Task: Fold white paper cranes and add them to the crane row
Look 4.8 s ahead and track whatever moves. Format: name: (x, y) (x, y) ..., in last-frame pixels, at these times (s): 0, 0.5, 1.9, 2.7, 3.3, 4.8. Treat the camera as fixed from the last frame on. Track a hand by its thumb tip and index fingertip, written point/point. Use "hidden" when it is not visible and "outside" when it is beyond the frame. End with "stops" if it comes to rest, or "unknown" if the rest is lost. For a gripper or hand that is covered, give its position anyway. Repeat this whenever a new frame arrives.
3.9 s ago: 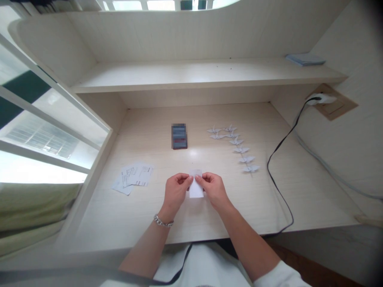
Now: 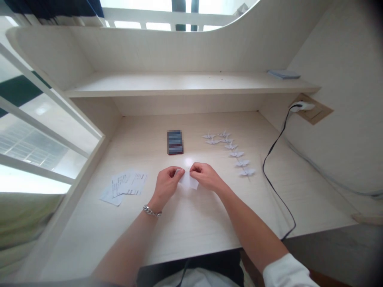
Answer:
partly folded white origami paper: (188, 180) (185, 176) (181, 181) (181, 183) (181, 185) (188, 179)

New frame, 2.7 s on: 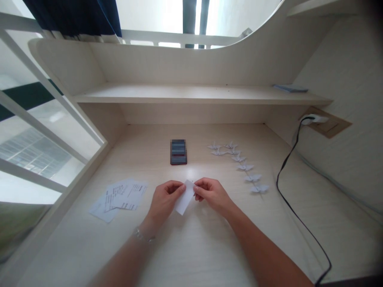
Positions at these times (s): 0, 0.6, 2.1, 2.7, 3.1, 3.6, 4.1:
partly folded white origami paper: (184, 198) (184, 201) (192, 193) (184, 197) (184, 197) (185, 199) (186, 202)
left hand: (186, 188)/(186, 187) (188, 192)/(190, 190) (183, 186)/(184, 186) (186, 191)/(188, 189) (187, 190)/(188, 188) (186, 192)/(188, 193) (189, 195)/(192, 192)

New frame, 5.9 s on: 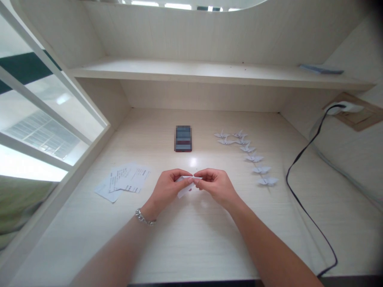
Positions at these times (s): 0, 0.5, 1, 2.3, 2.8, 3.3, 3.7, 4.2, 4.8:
right hand: (195, 181)/(194, 177) (200, 177)/(199, 171) (201, 175)/(201, 171) (199, 177)/(200, 175) (196, 180)/(195, 180) (196, 181)/(194, 179) (199, 180)/(198, 176) (201, 174)/(199, 179) (206, 173)/(205, 181)

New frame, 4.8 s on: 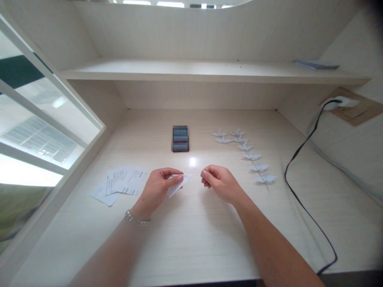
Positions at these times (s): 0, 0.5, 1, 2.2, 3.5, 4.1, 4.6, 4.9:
partly folded white origami paper: (177, 184) (179, 185) (180, 185) (183, 192) (184, 190) stops
left hand: (185, 177)/(185, 175) (187, 179)/(187, 177) (187, 179)/(187, 177) (192, 185)/(191, 184) (187, 182)/(188, 177) (188, 181)/(187, 174) (189, 184)/(188, 176) (188, 180)/(189, 184)
right hand: (203, 173)/(203, 181) (196, 180)/(194, 180) (199, 176)/(197, 178) (191, 184)/(191, 185) stops

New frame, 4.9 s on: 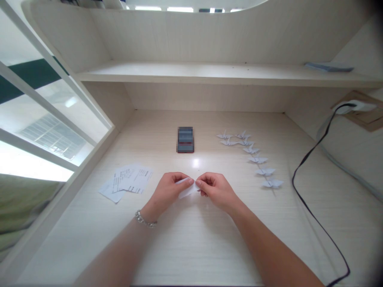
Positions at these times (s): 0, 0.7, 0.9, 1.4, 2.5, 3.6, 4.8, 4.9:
partly folded white origami paper: (188, 189) (188, 191) (190, 191) (190, 191) (187, 190) (189, 191) (178, 180) (183, 180)
left hand: (193, 181)/(194, 184) (192, 181)/(194, 185) (193, 181)/(194, 184) (193, 182)/(194, 185) (190, 181)/(191, 184) (193, 182)/(193, 186) (181, 171)/(180, 174) (184, 172)/(184, 174)
right hand: (197, 183)/(196, 187) (197, 184)/(196, 189) (198, 183)/(196, 187) (198, 184)/(196, 189) (200, 183)/(200, 188) (197, 186)/(195, 189) (203, 180)/(203, 183) (201, 177)/(200, 179)

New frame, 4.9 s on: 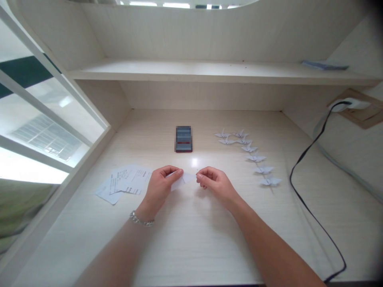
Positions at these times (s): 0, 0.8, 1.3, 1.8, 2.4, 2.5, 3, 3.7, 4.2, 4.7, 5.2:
partly folded white origami paper: (181, 180) (201, 186) (189, 187) (184, 191) (194, 187) (194, 187) (195, 184) (193, 186) (193, 189) (191, 189) (189, 189)
left hand: (182, 172)/(182, 174) (185, 186)/(187, 190) (190, 179)/(190, 183) (187, 182)/(186, 186) (183, 180)/(187, 181) (188, 182)/(191, 173) (190, 182)/(191, 182) (190, 181)/(191, 180) (190, 180)/(192, 180) (188, 180)/(189, 176) (191, 179)/(189, 175)
right hand: (199, 176)/(199, 179) (211, 174)/(212, 179) (210, 172)/(208, 177) (210, 187)/(208, 190) (206, 177)/(206, 175) (204, 178)/(204, 176) (203, 174)/(200, 173) (198, 179)/(196, 179) (201, 178)/(195, 181) (196, 185)/(194, 182) (195, 185)/(193, 182)

